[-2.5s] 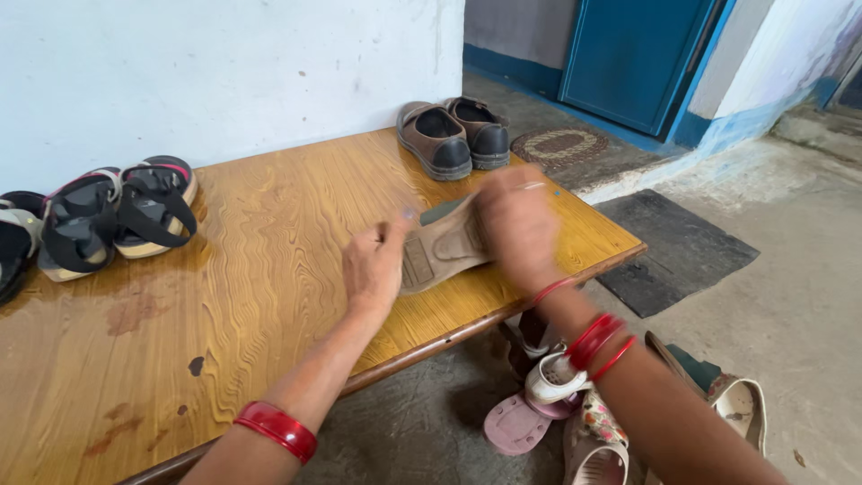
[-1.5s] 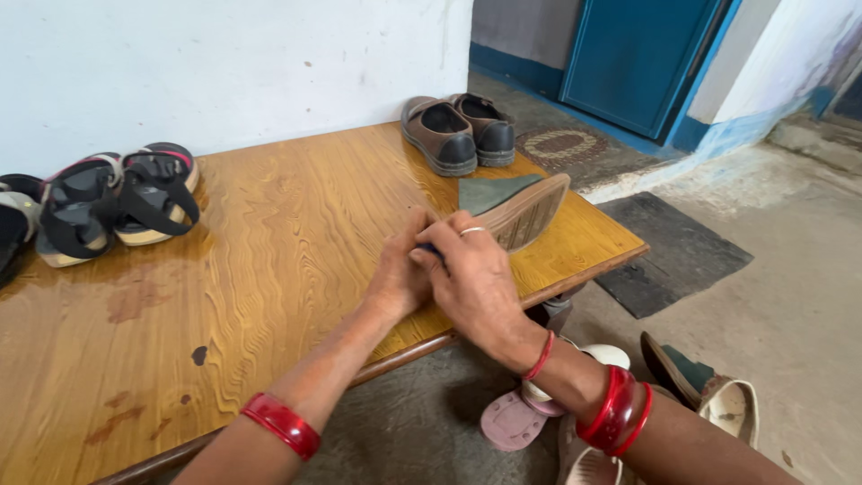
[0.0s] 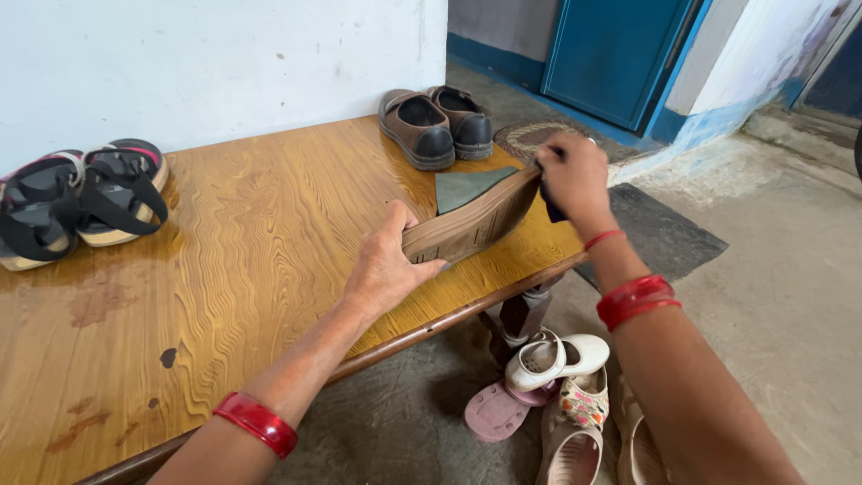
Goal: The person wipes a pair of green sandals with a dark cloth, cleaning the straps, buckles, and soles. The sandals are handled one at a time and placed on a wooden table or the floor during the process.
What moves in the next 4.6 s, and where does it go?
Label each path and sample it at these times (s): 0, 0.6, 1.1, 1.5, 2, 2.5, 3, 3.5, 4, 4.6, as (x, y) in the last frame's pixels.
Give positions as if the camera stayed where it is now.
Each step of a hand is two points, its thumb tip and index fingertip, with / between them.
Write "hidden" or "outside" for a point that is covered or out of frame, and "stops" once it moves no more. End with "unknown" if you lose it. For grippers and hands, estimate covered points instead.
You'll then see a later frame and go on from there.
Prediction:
green buckled sandal with tan sole: (474, 216) (481, 154) (434, 221) (471, 218) (470, 237) (304, 275) (197, 296) stops
green buckled sandal with tan sole: (657, 349) (657, 349) (657, 349) (657, 349) (657, 349) (657, 349) (657, 349) (657, 349) (657, 349) (647, 329)
dark navy cloth: (551, 199) (512, 104) (547, 195) (562, 232) (553, 236) (495, 265) (580, 290) (699, 359) (648, 368) (645, 362)
left hand: (448, 266)/(414, 230) (455, 258)/(404, 183) (431, 250)/(411, 227) (423, 250)/(409, 220) (461, 285)/(403, 184) (286, 295)/(292, 242) (555, 283)/(559, 240) (612, 317)/(631, 294) (588, 251)/(584, 199) (588, 243)/(584, 208)
right hand: (542, 153)/(546, 152) (478, 129)/(494, 89) (444, 195)/(442, 189) (558, 168)/(567, 177) (540, 197)/(546, 197) (460, 237)/(454, 227) (555, 254)/(550, 241) (679, 331)/(681, 313) (645, 345)/(651, 329) (659, 341)/(690, 345)

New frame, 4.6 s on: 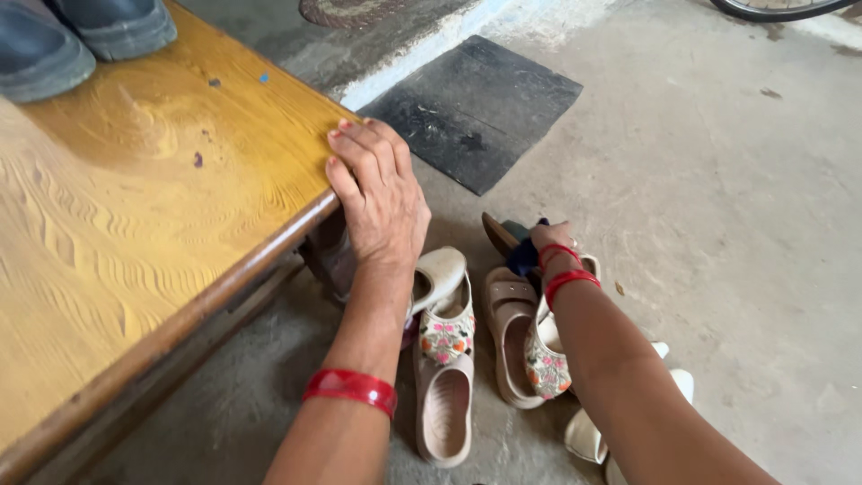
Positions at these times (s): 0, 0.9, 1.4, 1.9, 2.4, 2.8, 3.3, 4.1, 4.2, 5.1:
green buckled sandal with tan sole: (509, 237) (473, 121) outside outside outside outside outside outside outside outside
dark navy cloth: (524, 255) (494, 172) (151, 233) (160, 176) (53, 102) (38, 230) (39, 290) outside outside outside
left hand: (394, 166)/(365, 117) (400, 193)/(374, 109) outside outside (48, 312)/(6, 301) (59, 320)/(64, 300) outside/(57, 295) outside outside outside/(20, 338)
right hand: (532, 230)/(562, 224) (523, 135)/(521, 142) (85, 171)/(119, 154) (116, 65)/(113, 37) outside (30, 196)/(19, 148) (8, 274)/(7, 227) outside outside outside

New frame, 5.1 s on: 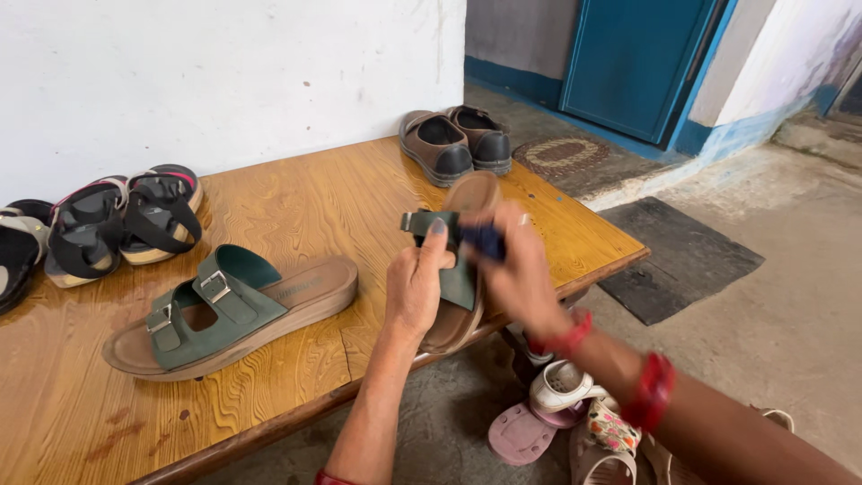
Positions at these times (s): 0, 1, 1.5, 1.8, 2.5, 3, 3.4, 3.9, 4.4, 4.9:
green buckled sandal with tan sole: (455, 269) (454, 254) (458, 257) (454, 261) (454, 263) (435, 247) (451, 257) (442, 258) (441, 254) (436, 251)
dark navy cloth: (481, 240) (478, 296) (468, 316) (482, 226) (516, 193) (490, 239) (504, 226) (486, 231) (490, 251) (484, 276)
left hand: (436, 225)/(447, 283) (421, 225)/(448, 261) (418, 223)/(445, 276) (421, 223)/(449, 275) (464, 191)/(495, 215) (460, 161)/(465, 194) (426, 169)/(495, 215) (430, 170)/(495, 209) (427, 169)/(498, 225) (434, 166)/(490, 222)
right hand: (467, 250)/(469, 222) (476, 300)/(464, 280) (479, 316)/(450, 297) (474, 233)/(475, 209) (501, 190)/(505, 173) (483, 246)/(485, 220) (489, 232)/(489, 208) (475, 236)/(472, 214) (489, 256)/(473, 239) (490, 277)/(475, 265)

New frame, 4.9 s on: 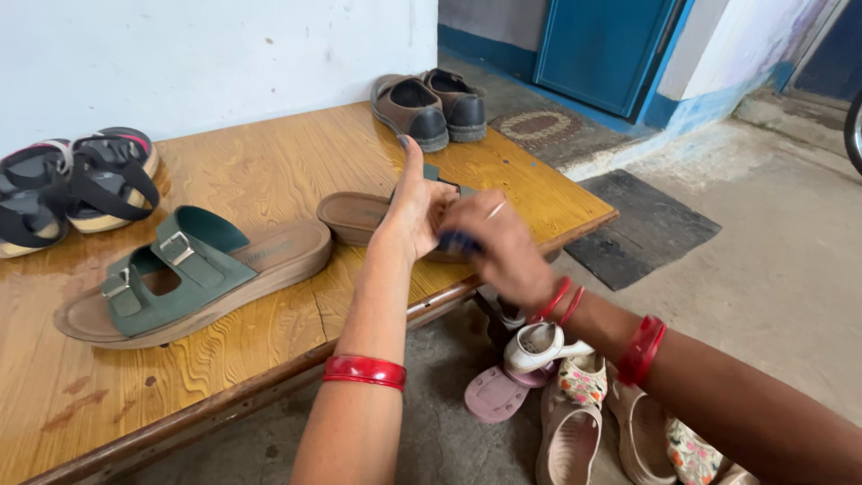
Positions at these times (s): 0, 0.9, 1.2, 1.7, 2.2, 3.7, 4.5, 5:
green buckled sandal with tan sole: (411, 222) (406, 220) (408, 220) (429, 217) (417, 219) (411, 221) (427, 211) (445, 211)
dark navy cloth: (459, 242) (459, 216) (472, 217) (502, 183) (502, 193) (461, 236) (496, 195) (510, 142)
left hand: (405, 134)/(464, 192) (408, 128)/(463, 184) (406, 127)/(476, 180) (462, 248)/(457, 192) (462, 200)/(447, 205) (453, 194)/(445, 197) (447, 165)/(442, 171) (450, 209)/(426, 219)
right hand: (465, 244)/(450, 232) (459, 221)/(445, 203) (472, 222)/(462, 205) (505, 177)/(512, 165) (500, 195)/(503, 176) (464, 263)/(442, 244) (493, 197)/(496, 179) (535, 113)/(540, 120)

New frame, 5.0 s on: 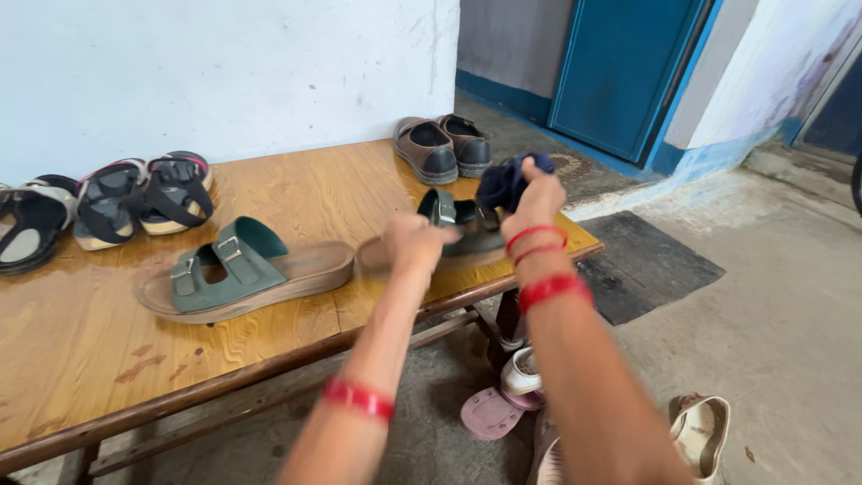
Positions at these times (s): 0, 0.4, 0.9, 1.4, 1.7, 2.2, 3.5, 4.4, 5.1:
green buckled sandal with tan sole: (451, 236) (535, 255) (540, 335) (469, 410) (405, 415) (381, 399) (381, 400) (440, 420) (438, 463)
dark navy cloth: (508, 183) (654, 239) (591, 331) (485, 374) (419, 400) (390, 394) (397, 396) (467, 343) (472, 428)
left hand: (455, 234)/(435, 242) (517, 249)/(511, 255) (584, 339)/(567, 324) (442, 370)/(458, 372) (385, 379)/(412, 378) (373, 373)/(388, 372) (368, 372)/(384, 372) (428, 383)/(437, 385) (449, 438)/(433, 437)
right hand: (528, 162)/(533, 167) (701, 239)/(693, 224) (589, 329)/(572, 321) (499, 344)/(490, 338) (413, 404)/(417, 390) (391, 396)/(398, 386) (400, 394)/(407, 386) (465, 336)/(469, 330) (458, 434)/(480, 420)

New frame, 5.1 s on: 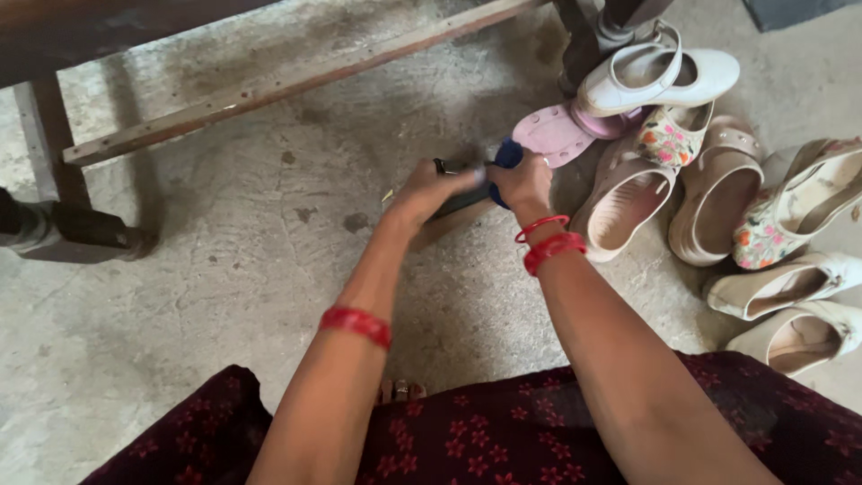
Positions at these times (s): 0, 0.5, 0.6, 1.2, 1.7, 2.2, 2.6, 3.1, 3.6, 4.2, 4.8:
green buckled sandal with tan sole: (458, 202) (458, 171) (451, 168) (466, 161) (467, 167) (460, 166) (450, 173) (480, 160) stops
dark navy cloth: (505, 168) (527, 154) (493, 158) (501, 149) (500, 158) (478, 152) (460, 150) (508, 150) (514, 159) (520, 179) (514, 172)
left hand: (477, 177)/(455, 172) (426, 206)/(421, 177) (445, 194)/(436, 162) (446, 191)/(447, 148) (451, 196)/(447, 159) (454, 195)/(447, 158) (450, 177)/(443, 158) (467, 180)/(460, 152) (461, 180)/(449, 152) stops
right hand: (487, 173)/(518, 161) (507, 151)/(533, 143) (479, 153)/(489, 143) (486, 142)/(511, 135) (498, 145)/(505, 140) (481, 151)/(487, 145) (462, 161)/(464, 150) (506, 142)/(513, 134) (507, 136)/(515, 127) (524, 155)/(530, 147) (519, 147)/(526, 141)

